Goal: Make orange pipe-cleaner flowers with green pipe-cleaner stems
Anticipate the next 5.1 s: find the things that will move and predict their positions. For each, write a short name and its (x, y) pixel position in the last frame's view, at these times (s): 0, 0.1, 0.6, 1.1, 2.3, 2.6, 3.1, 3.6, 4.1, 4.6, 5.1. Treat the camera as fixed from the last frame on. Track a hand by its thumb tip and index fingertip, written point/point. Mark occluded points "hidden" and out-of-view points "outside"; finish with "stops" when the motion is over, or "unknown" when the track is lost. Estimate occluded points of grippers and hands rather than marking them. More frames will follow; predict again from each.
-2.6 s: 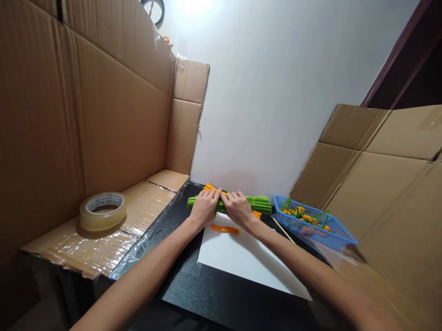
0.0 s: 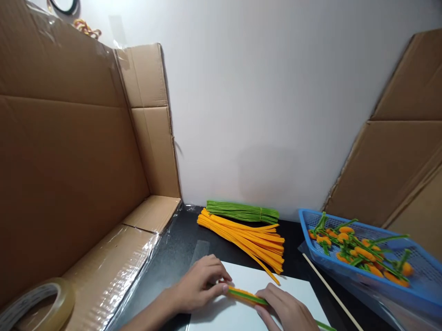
coiled orange pipe cleaner: (240, 294) (235, 293) (230, 281) (235, 294) (241, 306) (239, 302) (242, 308) (242, 305) (236, 298) (237, 298) (240, 301)
single green pipe cleaner: (273, 304) (265, 304) (274, 303) (300, 315) outside outside outside outside (291, 317) (291, 321) (287, 322)
left hand: (229, 284)/(232, 283) (229, 292)/(230, 284) (214, 275)/(218, 273) (229, 284)/(229, 281) (228, 292)/(236, 288) (228, 288)/(234, 281) (234, 300)/(239, 288) (228, 293)/(236, 289) (224, 285)/(230, 283) (228, 289)/(231, 284) (234, 299)/(234, 295)
right hand: (259, 301)/(253, 303) (255, 301)/(247, 296) (283, 298)/(279, 303) (238, 305)/(241, 294) (249, 292)/(242, 295) (249, 295)/(244, 285) (250, 297)/(242, 298) (254, 298)/(247, 302) (259, 295)/(252, 298) (258, 291)/(253, 291) (255, 298)/(247, 295)

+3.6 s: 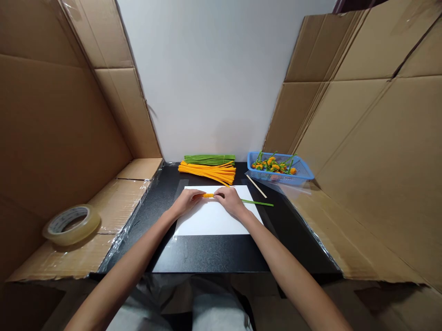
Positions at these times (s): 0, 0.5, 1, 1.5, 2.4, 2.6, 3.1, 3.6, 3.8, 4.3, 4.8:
coiled orange pipe cleaner: (207, 195) (205, 194) (205, 193) (206, 192) (207, 195) (207, 196) (206, 195) (208, 190) (209, 189) (200, 184) (215, 194)
single green pipe cleaner: (240, 200) (233, 196) (232, 196) (229, 197) (227, 196) (226, 197) (223, 198) (226, 192) (226, 192) (222, 186) (244, 209)
left hand: (201, 197)/(206, 196) (199, 194)/(203, 194) (201, 194)/(203, 194) (204, 196)/(205, 197) (205, 199)/(205, 199) (204, 199)/(204, 200) (203, 199)/(204, 200) (198, 196)/(200, 193) (194, 191)/(195, 193) (188, 179)/(186, 185) (207, 189)/(204, 196)
right hand: (215, 195)/(212, 197) (218, 194)/(215, 196) (217, 190)/(215, 192) (215, 193)/(212, 194) (212, 196)/(209, 197) (212, 196)/(209, 197) (212, 197)/(210, 198) (219, 192)/(217, 194) (223, 191)/(221, 192) (222, 190)/(220, 192) (207, 194)/(204, 196)

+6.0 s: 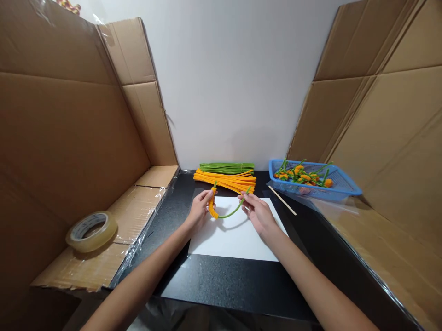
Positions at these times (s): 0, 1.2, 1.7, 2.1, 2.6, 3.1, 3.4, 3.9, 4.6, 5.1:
coiled orange pipe cleaner: (211, 206) (216, 209) (218, 209) (218, 208) (217, 204) stops
single green pipe cleaner: (229, 215) (227, 222) (227, 225) (227, 225) (230, 217) (230, 214) (231, 214) (231, 213) (228, 218) (227, 220)
left hand: (214, 191)/(216, 194) (223, 199)/(220, 208) (226, 201)/(223, 209) (225, 200)/(223, 209) (226, 205)/(222, 202) stops
right hand: (242, 194)/(241, 194) (233, 203)/(226, 202) (230, 206)/(224, 207) (230, 204)/(227, 206) (236, 200)/(230, 201) (243, 200)/(231, 199) (246, 201)/(231, 198) (245, 198)/(235, 198) (235, 201)/(232, 200) (233, 203)/(231, 202)

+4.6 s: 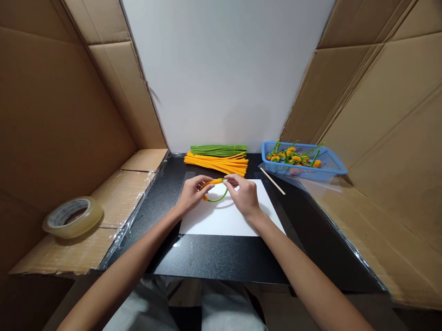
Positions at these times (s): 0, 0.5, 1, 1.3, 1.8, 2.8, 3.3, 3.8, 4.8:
coiled orange pipe cleaner: (211, 183) (210, 185) (212, 186) (213, 185) (213, 182) (211, 187) (223, 186) (223, 186) (211, 183)
right hand: (226, 182)/(222, 182) (224, 184)/(222, 184) (225, 186)/(220, 183) (227, 184)/(222, 181) (224, 184)/(228, 177) (220, 192)/(218, 191) (220, 187)/(226, 193) (221, 186)/(226, 193) (231, 177)/(230, 183)

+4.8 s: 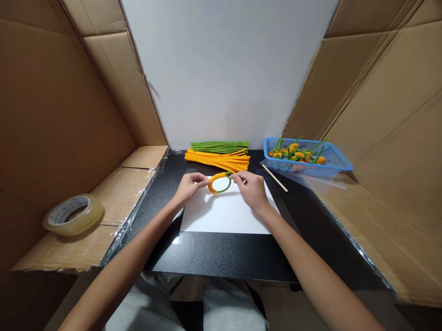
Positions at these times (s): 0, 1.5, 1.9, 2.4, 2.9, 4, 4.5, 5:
coiled orange pipe cleaner: (212, 180) (217, 187) (216, 185) (218, 187) (218, 181) (218, 179) (221, 187) (219, 180)
single green pipe cleaner: (223, 190) (223, 185) (221, 187) (223, 185) (224, 179) (212, 180) (217, 185) (216, 171)
right hand: (233, 174)/(232, 180) (232, 181)/(232, 186) (226, 188)/(224, 190) (230, 184)/(225, 187) (232, 181)/(228, 184) (224, 180)/(222, 175) (223, 184)/(219, 187) (222, 175)/(219, 171)

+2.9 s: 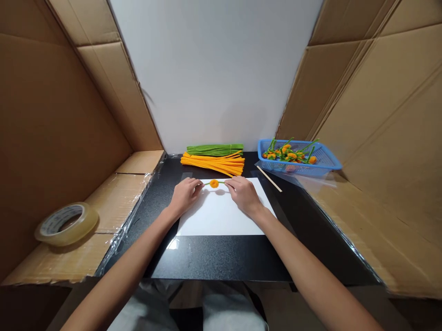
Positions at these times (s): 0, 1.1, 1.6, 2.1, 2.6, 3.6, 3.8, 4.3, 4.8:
single green pipe cleaner: (220, 182) (208, 183) (212, 188) (211, 174) (208, 179) (207, 184) (208, 184) (207, 183) (214, 183)
left hand: (201, 185)/(203, 184) (210, 182)/(209, 182) (213, 186)/(211, 188) (211, 186)/(211, 188) (214, 188)/(212, 192) (209, 186)/(209, 188) (209, 186)/(209, 188) (209, 187)/(210, 189) (213, 189)/(215, 179)
right hand: (228, 183)/(224, 187) (219, 183)/(217, 178) (218, 187)/(214, 190) (217, 178)/(214, 174) (215, 184)/(209, 178) (216, 190)/(204, 185) (217, 191)/(204, 185) (217, 191)/(206, 188) (222, 189)/(214, 186)

